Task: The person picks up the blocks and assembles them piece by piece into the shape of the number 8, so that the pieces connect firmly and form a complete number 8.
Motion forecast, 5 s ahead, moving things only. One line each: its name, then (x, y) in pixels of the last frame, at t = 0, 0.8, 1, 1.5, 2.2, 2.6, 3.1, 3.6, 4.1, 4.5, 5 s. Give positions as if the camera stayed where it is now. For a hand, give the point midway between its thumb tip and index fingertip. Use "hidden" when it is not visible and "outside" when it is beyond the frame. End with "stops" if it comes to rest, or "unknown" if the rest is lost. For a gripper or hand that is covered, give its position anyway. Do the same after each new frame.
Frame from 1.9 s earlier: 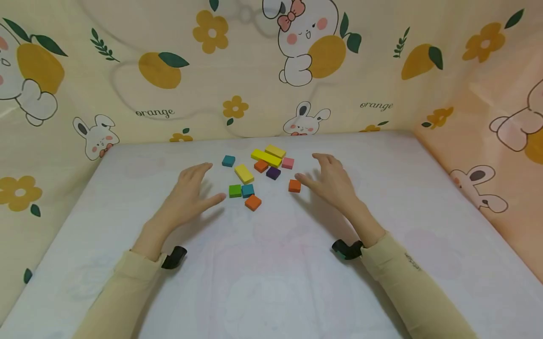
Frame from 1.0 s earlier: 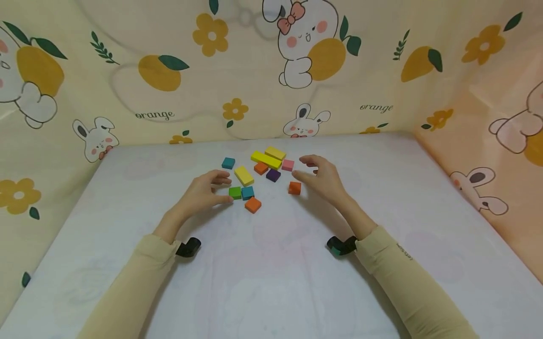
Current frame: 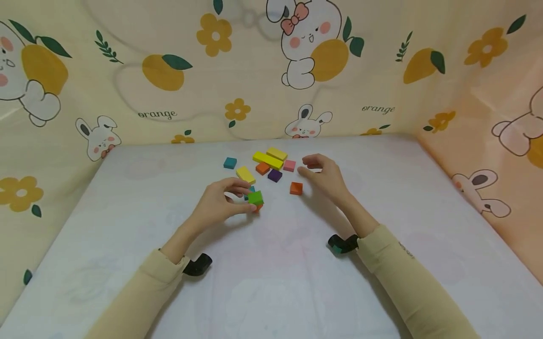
green square block: (255, 198) (271, 218) (270, 221) (267, 216) stops
long yellow block: (268, 160) (268, 160) (268, 160) (267, 160) (267, 160) (268, 160) (267, 161) (268, 161) (280, 164) (294, 184) (294, 197)
left hand: (257, 197) (274, 216) (274, 218) (270, 215) stops
right hand: (306, 165) (298, 155) (293, 155) (287, 158) (283, 162) (282, 164) (283, 164) (283, 162) (297, 165) (312, 183) (313, 196)

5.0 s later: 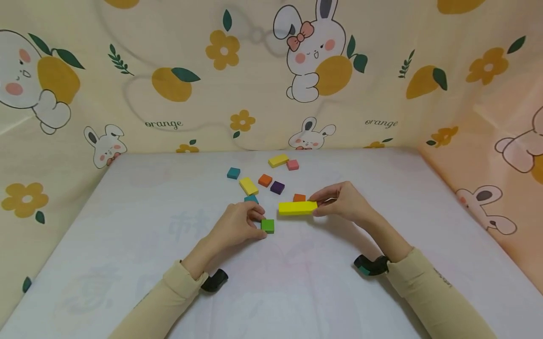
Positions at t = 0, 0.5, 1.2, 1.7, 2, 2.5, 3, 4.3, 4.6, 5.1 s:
green square block: (267, 226) (267, 225) (267, 216) stops
long yellow block: (298, 208) (296, 219) (295, 221) stops
left hand: (271, 224) (271, 223) (269, 214) (271, 208) (272, 208) (272, 209) (271, 209) (256, 201) (257, 204) (256, 206)
right hand: (316, 207) (313, 217) (312, 220) stops

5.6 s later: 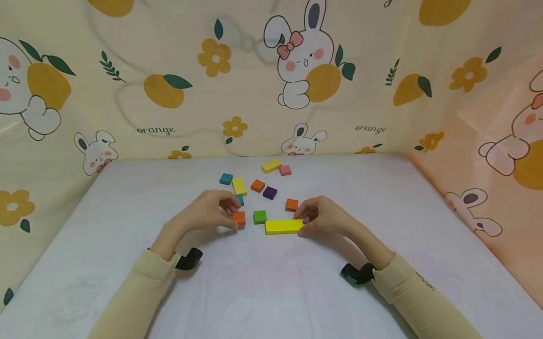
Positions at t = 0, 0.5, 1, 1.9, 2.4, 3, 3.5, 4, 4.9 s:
orange square block: (238, 218) (257, 239) (260, 239) stops
left hand: (245, 218) (262, 239) (266, 238) stops
right hand: (302, 225) (301, 225) (302, 225) (302, 225) (303, 222) (301, 200) (299, 202) (300, 205) (303, 200)

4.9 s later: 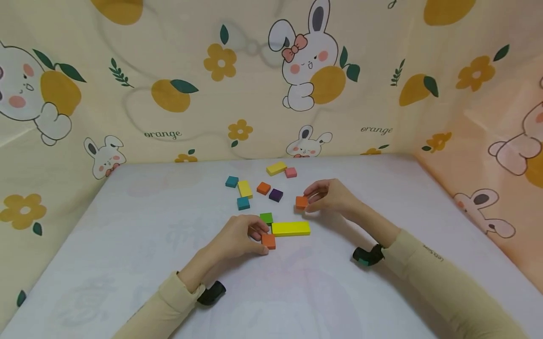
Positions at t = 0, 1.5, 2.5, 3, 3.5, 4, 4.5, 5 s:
orange square block: (301, 202) (312, 217) stops
right hand: (309, 202) (320, 213) (320, 199) (295, 183) (288, 180) (286, 181) (283, 189) (283, 193)

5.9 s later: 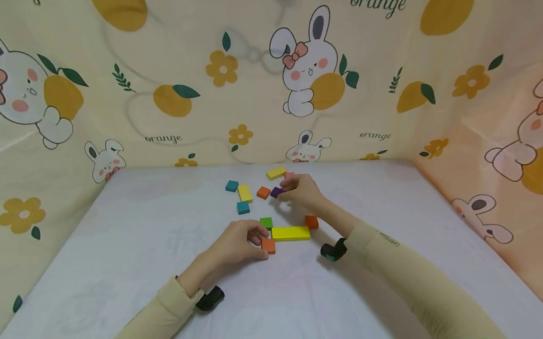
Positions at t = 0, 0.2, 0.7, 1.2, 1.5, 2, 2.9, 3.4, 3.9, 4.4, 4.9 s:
purple square block: (277, 192) (282, 189) (306, 227) (317, 245) stops
right hand: (284, 192) (290, 189) (312, 227) (325, 244) stops

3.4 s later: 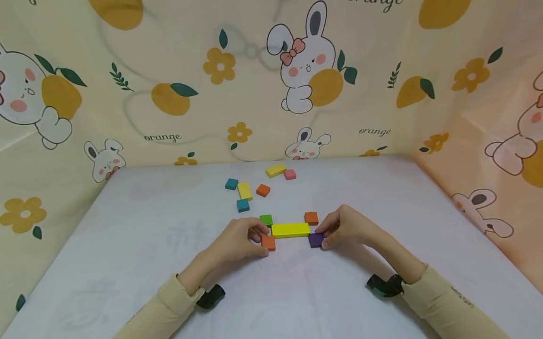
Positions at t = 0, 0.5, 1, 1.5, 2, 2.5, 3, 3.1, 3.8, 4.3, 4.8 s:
left hand: (274, 242) (274, 244) (274, 244) (265, 239) (254, 221) (247, 208) (247, 202) (247, 201) (246, 206) stops

